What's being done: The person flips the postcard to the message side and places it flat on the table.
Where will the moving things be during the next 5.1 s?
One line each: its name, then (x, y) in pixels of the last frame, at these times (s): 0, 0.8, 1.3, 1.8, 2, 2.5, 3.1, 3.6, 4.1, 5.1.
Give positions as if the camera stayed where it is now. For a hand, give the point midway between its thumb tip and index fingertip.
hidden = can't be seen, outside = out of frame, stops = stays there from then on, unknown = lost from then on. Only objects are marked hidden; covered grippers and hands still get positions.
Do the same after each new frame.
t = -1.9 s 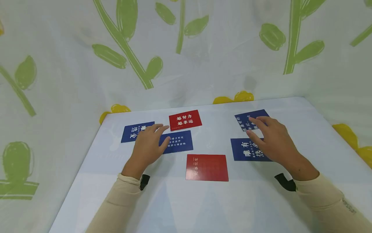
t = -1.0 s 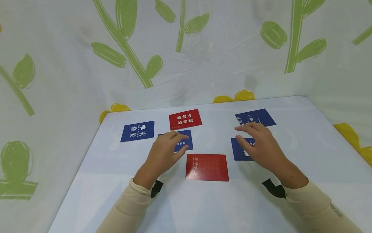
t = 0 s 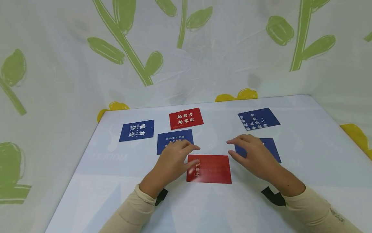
left hand: (197, 157) (202, 166) (203, 172) (203, 175) (203, 176) (199, 173) (193, 167) (192, 166) (192, 166) (197, 172)
right hand: (227, 150) (225, 158) (226, 161) (226, 164) stops

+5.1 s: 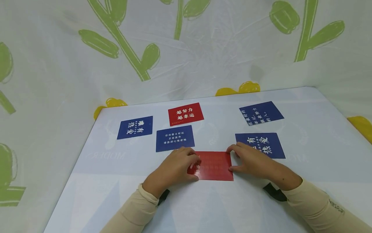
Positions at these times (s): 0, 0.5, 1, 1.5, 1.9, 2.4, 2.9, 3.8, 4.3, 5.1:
red postcard with one line of text and a white back: (210, 166) (210, 166) (210, 166) (210, 165) (209, 165) (210, 164) (210, 160) (209, 152) (211, 152) (210, 149)
left hand: (198, 170) (193, 165) (193, 165) (193, 165) (193, 165) (193, 163) (194, 153) (209, 161) stops
right hand: (227, 164) (227, 163) (227, 163) (226, 163) (226, 161) (227, 156) (228, 152) (226, 143) (227, 141) (227, 139)

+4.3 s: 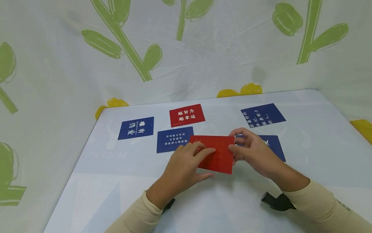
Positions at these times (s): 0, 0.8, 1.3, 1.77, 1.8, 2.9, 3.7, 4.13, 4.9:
red postcard with one line of text and a white back: (212, 153) (211, 151) (211, 147) (213, 147) (213, 147) (211, 143) (209, 144) (210, 148) (210, 154)
left hand: (213, 163) (211, 163) (209, 158) (205, 153) (204, 153) (201, 148) (191, 136) (189, 136) (192, 141)
right hand: (228, 143) (228, 141) (229, 137) (231, 141) (231, 142) (223, 152) (228, 149) stops

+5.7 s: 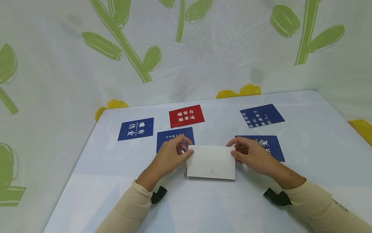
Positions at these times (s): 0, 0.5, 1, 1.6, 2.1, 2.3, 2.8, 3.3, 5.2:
red postcard with one line of text and a white back: (211, 162) (212, 165) (213, 169) (214, 170) (214, 173) (214, 174) stops
left hand: (191, 150) (192, 156) (193, 159) (193, 161) (193, 163) (193, 164) stops
right hand: (229, 151) (229, 155) (229, 157) (230, 159) (230, 162) (230, 163) (229, 166) (233, 161) (249, 147)

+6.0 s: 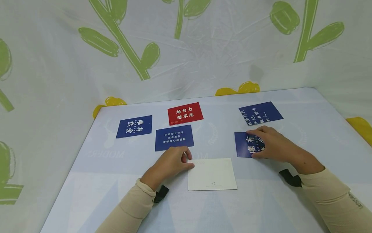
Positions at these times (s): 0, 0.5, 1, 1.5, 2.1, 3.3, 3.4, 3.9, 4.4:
left hand: (191, 164) (192, 164) (204, 157) (230, 141) (242, 143) (241, 143) (242, 143) (242, 141) (241, 136)
right hand: (248, 146) (248, 145) (248, 145) (248, 146) (249, 145) (258, 144) (258, 144) (259, 142) (260, 138)

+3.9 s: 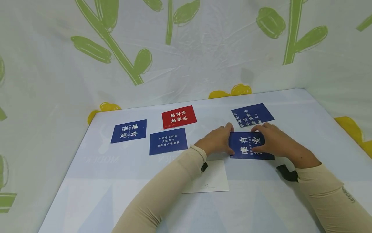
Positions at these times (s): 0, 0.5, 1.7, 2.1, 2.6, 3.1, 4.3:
blue postcard with four large characters and a white back: (251, 146) (252, 143) (231, 134) (227, 134) (223, 135) (219, 134) (214, 146)
left hand: (234, 142) (233, 137) (214, 134) (209, 136) (203, 140) (199, 142) (199, 133)
right hand: (251, 142) (252, 139) (248, 130) (245, 132) (241, 136) (239, 132) (230, 137)

